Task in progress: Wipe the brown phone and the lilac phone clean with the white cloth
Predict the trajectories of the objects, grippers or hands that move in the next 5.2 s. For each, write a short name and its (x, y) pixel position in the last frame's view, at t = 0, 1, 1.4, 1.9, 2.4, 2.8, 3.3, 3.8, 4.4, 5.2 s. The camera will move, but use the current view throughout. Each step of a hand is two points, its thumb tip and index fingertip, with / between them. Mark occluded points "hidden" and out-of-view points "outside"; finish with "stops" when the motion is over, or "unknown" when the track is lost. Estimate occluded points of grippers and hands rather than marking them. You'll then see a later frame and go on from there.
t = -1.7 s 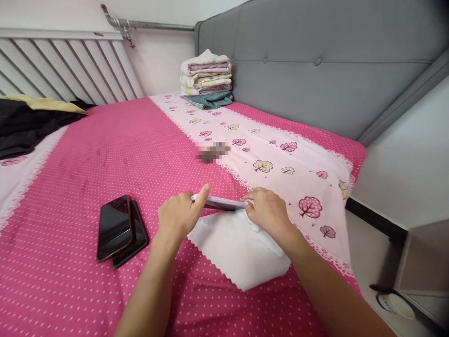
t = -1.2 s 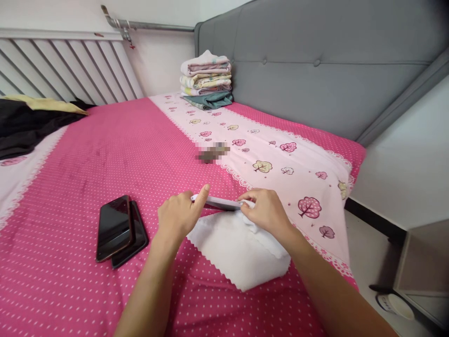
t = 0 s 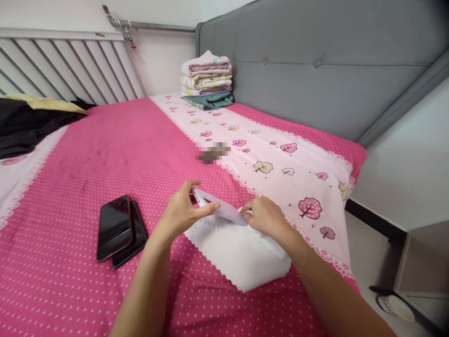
lilac phone: (220, 207) (220, 209) (225, 206) (225, 201) (207, 194) (219, 196) (230, 208) (225, 203) (234, 213) (222, 204)
small thin white wiping cloth: (269, 242) hidden hidden hidden hidden (248, 202) (257, 248) (252, 236) (246, 224) hidden
left hand: (218, 203)/(202, 184) (226, 228)/(215, 182) (233, 217)/(217, 174) (244, 213)/(212, 168) (224, 195)/(191, 159) (241, 211)/(218, 166) (243, 222)/(239, 181) (237, 218)/(231, 178) (247, 237)/(242, 180) (235, 224)/(229, 173)
right hand: (249, 214)/(240, 213) (239, 207)/(232, 205) (248, 212)/(243, 209) (245, 211)/(244, 210) (247, 211)/(241, 210) (243, 197)/(235, 194) (243, 198)/(231, 193) (237, 208)/(224, 207) (250, 195)/(237, 190) (236, 211)/(221, 210)

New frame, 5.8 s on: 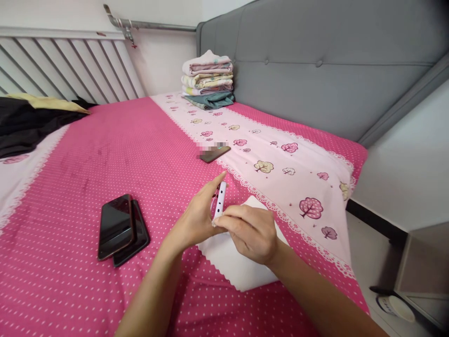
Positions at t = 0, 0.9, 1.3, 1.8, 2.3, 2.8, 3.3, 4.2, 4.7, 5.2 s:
lilac phone: (220, 201) (231, 214) (231, 212) (229, 210) (227, 210) (225, 209) (198, 193) (221, 201) (219, 198) (217, 197)
left hand: (230, 218)/(229, 174) (244, 239)/(244, 183) (243, 238)/(240, 178) (243, 237)/(237, 176) (244, 238)/(238, 177) (243, 236)/(238, 188) (226, 212)/(203, 168) (239, 228)/(228, 171) (231, 222)/(224, 169) (228, 222)/(220, 169)
right hand: (228, 221)/(215, 223) (248, 197)/(237, 192) (247, 197)/(235, 189) (244, 197)/(232, 186) (239, 198)/(228, 190) (237, 200)/(227, 195) (239, 197)/(229, 192) (236, 213)/(220, 208) (230, 218)/(218, 216) (227, 222)/(216, 221)

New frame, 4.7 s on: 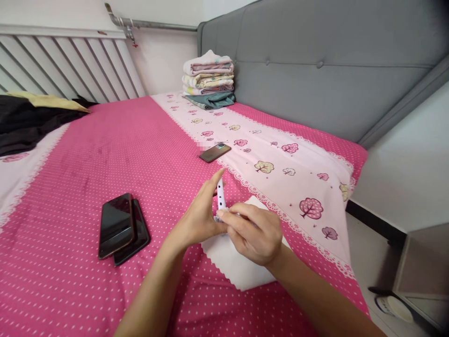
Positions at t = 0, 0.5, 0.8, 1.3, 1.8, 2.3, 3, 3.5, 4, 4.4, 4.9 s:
lilac phone: (220, 198) (219, 197) (216, 198) (214, 199) (214, 201) (216, 198) (214, 196) (215, 197) (215, 198) (213, 202) (220, 211)
small thin white wiping cloth: hidden hidden hidden hidden (241, 225) hidden hidden hidden hidden (249, 239) (248, 234)
left hand: (232, 221)/(225, 169) (229, 221)/(221, 168) (229, 224)/(219, 167) (227, 230)/(214, 167) (223, 210)/(208, 163) (227, 204)/(210, 161) (225, 200)/(209, 162) (225, 201)/(209, 162) (223, 201)/(208, 163) (220, 209)/(212, 168) (221, 245)/(231, 184)
right hand: (231, 217)/(220, 215) (228, 221)/(217, 220) (227, 221)/(216, 220) (229, 221)/(218, 222) (233, 218)/(225, 220) (228, 215)/(218, 216) (223, 224)/(216, 225) (224, 230)/(224, 237) (227, 235)/(223, 241) (231, 215)/(228, 214) (238, 203)/(230, 192)

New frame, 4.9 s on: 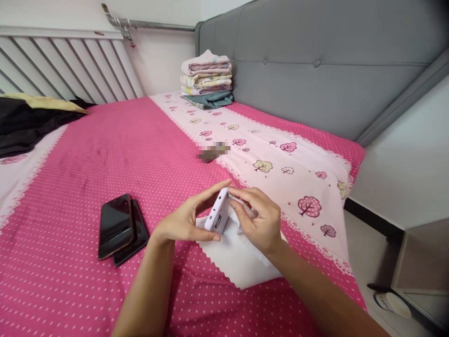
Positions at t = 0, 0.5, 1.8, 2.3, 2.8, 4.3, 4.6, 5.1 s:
left hand: (219, 243)/(229, 183) (221, 246)/(231, 183) (226, 253)/(235, 185) (224, 247)/(232, 182) (223, 243)/(230, 180) (222, 236)/(224, 176) (223, 238)/(226, 178) (221, 233)/(223, 175)
right hand: (236, 202)/(228, 191) (238, 201)/(230, 197) (245, 198)/(235, 190) (237, 206)/(228, 205) (232, 213)/(223, 215) (229, 206)/(226, 207) (229, 208)/(225, 211) (229, 215)/(225, 214)

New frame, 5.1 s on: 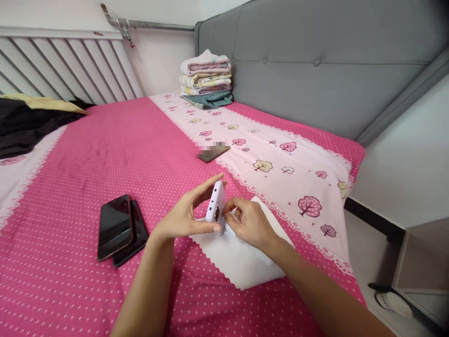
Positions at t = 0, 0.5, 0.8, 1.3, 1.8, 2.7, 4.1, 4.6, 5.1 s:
lilac phone: (217, 205) (221, 207) (228, 211) (223, 207) (214, 202) (217, 201) (210, 202) (210, 200) (214, 201)
small thin white wiping cloth: (240, 238) (248, 244) (249, 239) (243, 231) (234, 223) (244, 229) hidden (226, 229) (230, 229)
left hand: (221, 234)/(222, 175) (228, 242)/(232, 179) (234, 247)/(238, 182) (230, 242)/(233, 179) (220, 230)/(220, 174) (221, 237)/(223, 175) (211, 212)/(208, 170) (216, 212)/(210, 170) (222, 218)/(215, 171)
right hand: (229, 215)/(225, 214) (233, 206)/(229, 207) (242, 199)/(238, 198) (234, 200)/(232, 198) (223, 216)/(222, 217) (224, 222)/(221, 223) (229, 228)/(224, 230) (221, 215)/(219, 216) (225, 212)/(221, 211)

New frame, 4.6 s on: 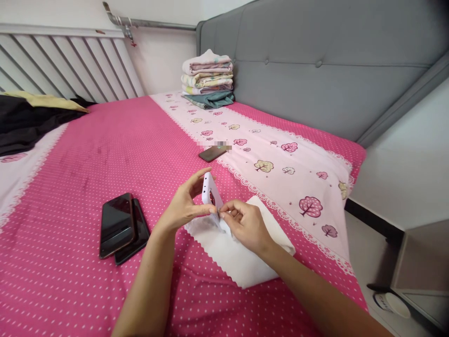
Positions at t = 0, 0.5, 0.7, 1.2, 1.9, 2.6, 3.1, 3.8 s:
small thin white wiping cloth: (227, 227) (232, 228) (232, 223) (233, 227) (227, 210) hidden hidden hidden
left hand: (219, 211)/(212, 169) (224, 217)/(217, 170) (221, 214)/(215, 170) (213, 206)/(207, 169) (223, 223)/(218, 172) (222, 224)/(218, 175) (221, 217)/(216, 173) (220, 217)/(219, 175)
right hand: (223, 214)/(220, 215) (226, 211)/(222, 210) (228, 217)/(224, 214) (231, 228)/(222, 221) (227, 207)/(217, 198) (227, 210)/(224, 210) (227, 215)/(227, 217) (229, 216)/(228, 218)

